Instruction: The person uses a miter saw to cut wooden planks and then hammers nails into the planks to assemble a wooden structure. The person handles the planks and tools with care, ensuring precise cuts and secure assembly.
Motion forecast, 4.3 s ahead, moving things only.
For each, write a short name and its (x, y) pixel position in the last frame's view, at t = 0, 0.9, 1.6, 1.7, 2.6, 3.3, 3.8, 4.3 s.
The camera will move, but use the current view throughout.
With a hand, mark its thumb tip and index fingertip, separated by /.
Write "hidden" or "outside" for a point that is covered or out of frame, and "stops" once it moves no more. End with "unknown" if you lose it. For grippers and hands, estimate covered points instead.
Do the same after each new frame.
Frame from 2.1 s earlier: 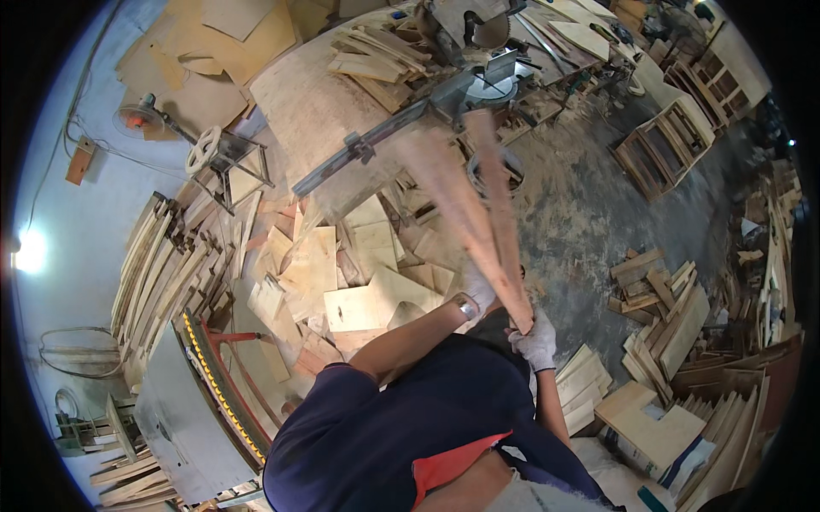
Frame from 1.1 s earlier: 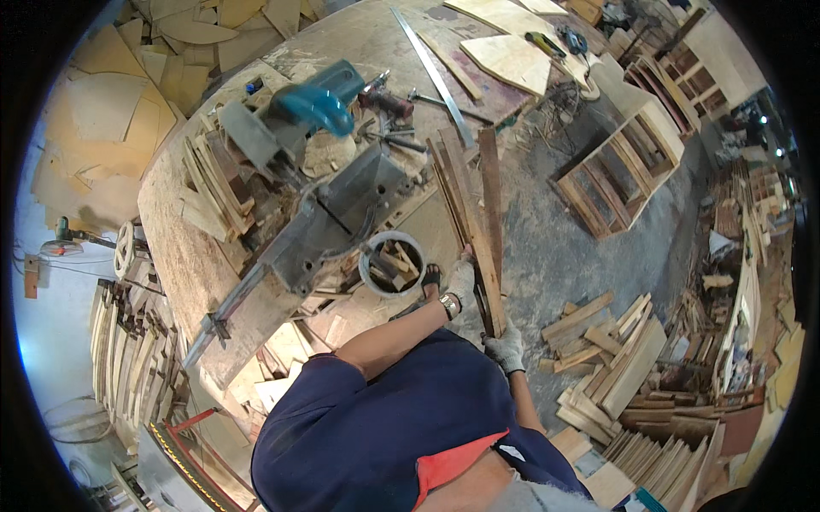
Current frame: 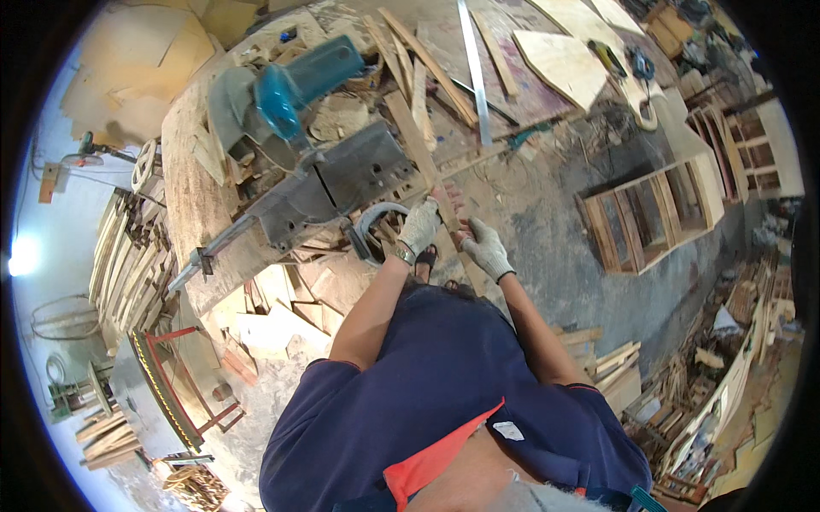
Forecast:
miter saw head with teal handle: (272, 102) (272, 102) (272, 102) (272, 102) (317, 118) (358, 138) (295, 99) (292, 92)
narrow wooden plank: (432, 177) (431, 248) (283, 215) (278, 204) (268, 204) (275, 197) (297, 203) (301, 297)
small wood offcut: hidden hidden hidden hidden hidden hidden (324, 180) (360, 170)
left hand: (435, 188)/(450, 188) (369, 237)/(397, 242) (298, 230)/(290, 227) (288, 217)/(280, 214) (258, 219)/(259, 207) (258, 222)/(256, 215) (274, 245)/(270, 242) (310, 344)/(310, 352)
right hand: (459, 232)/(463, 223) (438, 219)/(439, 226) (384, 216)/(388, 211) (395, 190)/(402, 179) (368, 131)/(376, 113) (399, 197)/(409, 164) (332, 90)/(346, 80) (361, 177)/(368, 164)

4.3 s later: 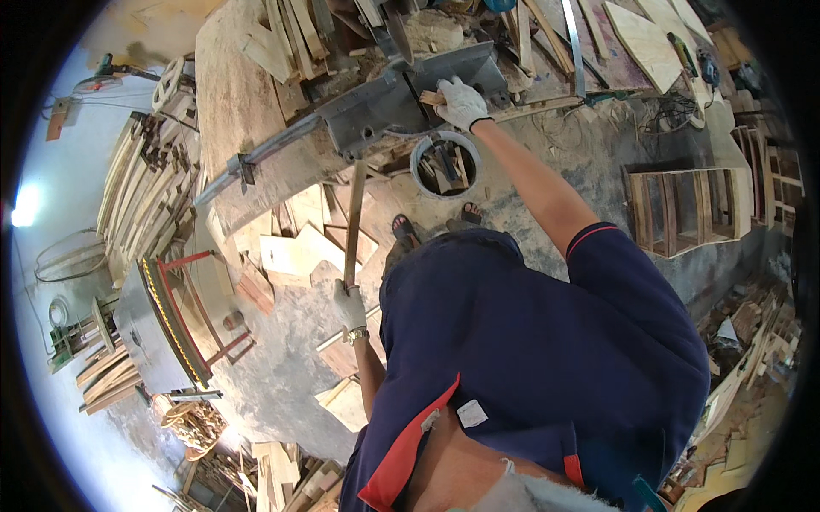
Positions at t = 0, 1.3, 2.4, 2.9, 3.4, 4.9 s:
miter saw head with teal handle: (404, 15) (404, 15) (404, 15) (404, 15) outside (442, 60)
narrow wooden plank: (354, 227) (594, 19) stops
narrow wooden plank: (548, 36) (548, 36) (513, 157) (452, 160) (373, 99) (343, 115)
left hand: (351, 279)/(349, 288) (392, 239)/(388, 235) (480, 204)/(484, 182) (388, 166)/(381, 162) (327, 126)/(321, 121) (303, 140)/(298, 137)
right hand: (438, 105)/(446, 94) (565, 54)/(578, 48) (549, 253)/(550, 255) (571, 159)/(580, 139) outside (490, 129)/(509, 105)

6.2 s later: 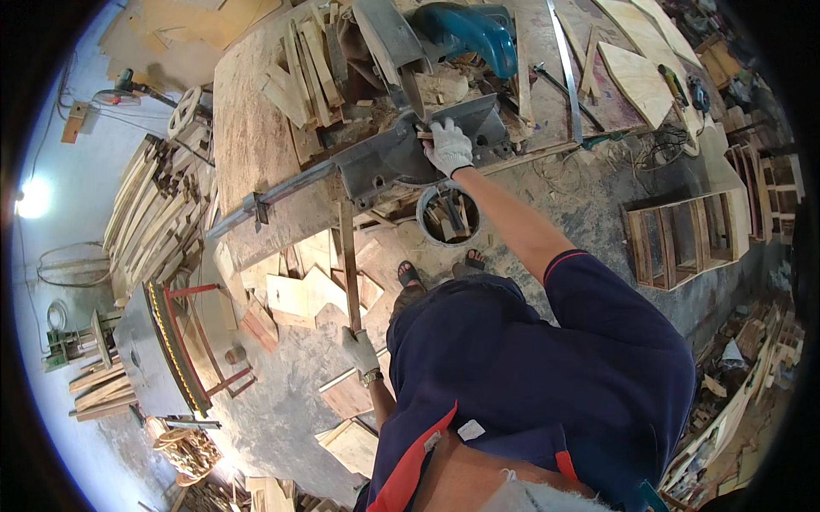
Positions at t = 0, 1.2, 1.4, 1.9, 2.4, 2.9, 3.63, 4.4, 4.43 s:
narrow wooden plank: (350, 269) (387, 259) (386, 261) (494, 216) (570, 65) (577, 51) stops
narrow wooden plank: (523, 70) (523, 70) (523, 70) (523, 70) (523, 70) (530, 80) (495, 217) (411, 176) (412, 169)
small wood offcut: (425, 134) (437, 157) (471, 198) hidden hidden hidden hidden hidden hidden
left hand: (355, 323)/(357, 334) (370, 315)/(366, 330) (373, 320)/(368, 333) (451, 257)/(436, 253) (404, 272)/(390, 259) (395, 287)/(382, 275) (458, 259)/(455, 238) (364, 220)/(362, 203) (361, 212)/(358, 196)
right hand: (427, 145)/(438, 130) (448, 162)/(452, 157) (476, 206)/(476, 208) (478, 232)/(472, 236) (566, 73)/(573, 79) (519, 122)/(515, 122) (546, 291)/(557, 285) (531, 149)/(543, 125) (539, 126)/(552, 102)

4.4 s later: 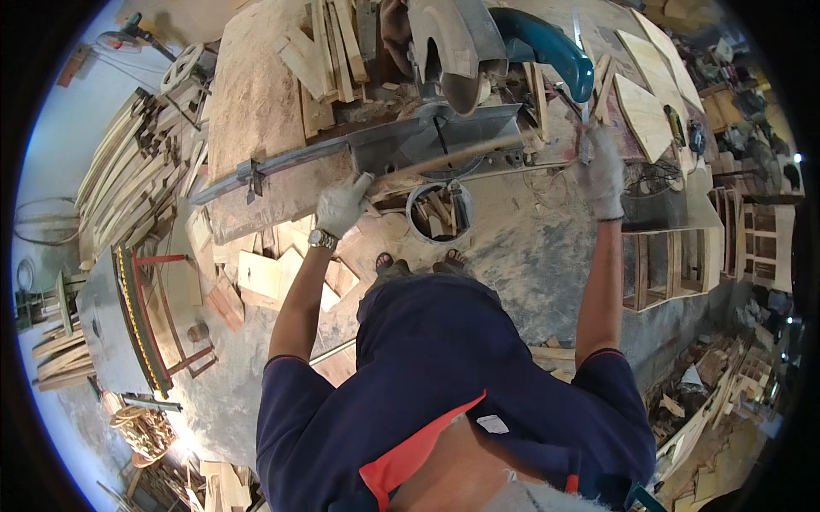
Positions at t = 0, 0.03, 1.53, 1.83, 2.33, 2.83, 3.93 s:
miter saw head with teal handle: (480, 45) (480, 45) (467, 45) (468, 47) (463, 50) (461, 48) (478, 69)
narrow wooden plank: (429, 164) (430, 157) (389, 153) (389, 153) (389, 151) (372, 136) (357, 138)
left hand: (369, 201)/(369, 184) (366, 193)/(366, 176) (346, 168)/(338, 171) (343, 167)/(335, 168) (344, 170)/(332, 171) (322, 156)/(319, 142) (313, 157)/(313, 148)
right hand: (555, 160)/(568, 141) (570, 142)/(585, 123) (527, 37)/(539, 21) (526, 39)/(538, 21) (524, 43)/(540, 27) (521, 44)/(538, 28) (536, 99)/(544, 88)

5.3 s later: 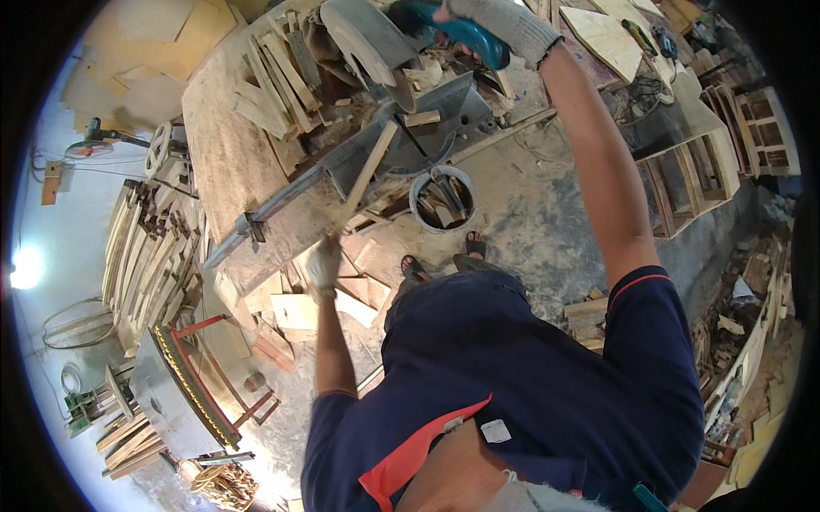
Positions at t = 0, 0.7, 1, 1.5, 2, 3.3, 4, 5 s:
narrow wooden plank: (364, 179) (392, 263) (427, 231) (506, 127) (557, 22) (553, 16) stops
narrow wooden plank: (492, 62) (492, 62) (492, 62) (492, 62) (492, 62) (508, 112) (508, 166) (399, 206)
small wood offcut: (422, 119) (445, 175) (465, 205) hidden hidden hidden hidden hidden
left hand: (337, 242)/(330, 242) (396, 324)/(393, 333) (416, 296)/(411, 306) (497, 200)/(488, 199) (410, 273)/(407, 266) (454, 221)/(451, 222) (458, 228)/(452, 229) (375, 235)/(367, 222)
right hand: (450, 8)/(446, 18) (460, 167)/(462, 170) (488, 209)/(490, 204) (497, 232)/(493, 225) (554, 61)/(565, 60) (534, 216)/(516, 220) (540, 252)/(547, 256) (519, 117)/(523, 88)

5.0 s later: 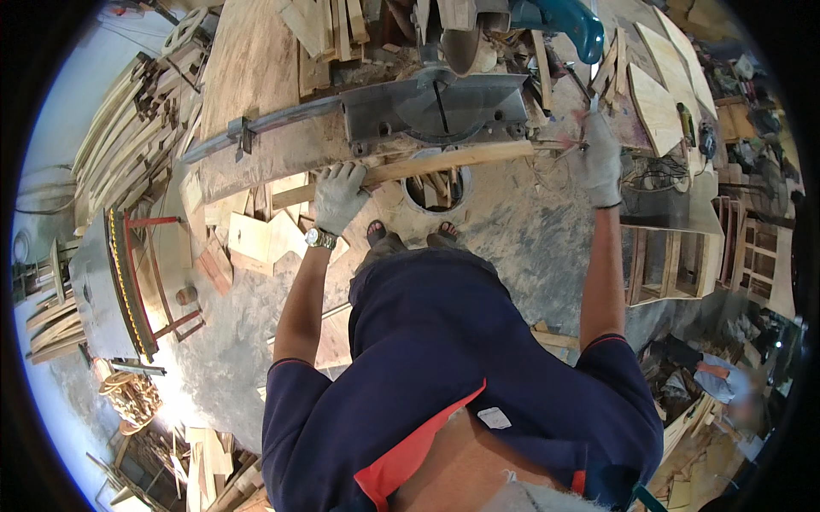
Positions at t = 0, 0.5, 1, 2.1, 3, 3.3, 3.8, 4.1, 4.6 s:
miter saw head with teal handle: (493, 20) (470, 3) (470, 13) (481, 79) (494, 5) stops
narrow wooden plank: (404, 168) (374, 100) (353, 102) (353, 101) (365, 164) (357, 212) (405, 204) (543, 175) (630, 123)
left hand: (365, 188)/(362, 172) (351, 112)/(341, 107) (328, 115)/(324, 106) (323, 120)/(321, 110) (329, 211)/(326, 212) (332, 266)/(328, 267) (357, 261)/(353, 266) (448, 210)/(442, 214) (468, 191)/(463, 177)
right hand: (559, 137)/(575, 114) (527, 1)/outside (538, 11)/outside (517, 153)/(532, 140) (549, 17)/(538, 23) (456, 97)/(464, 97) (479, 205)/(480, 200) (461, 241)/(456, 228) (584, 144)/(579, 141)

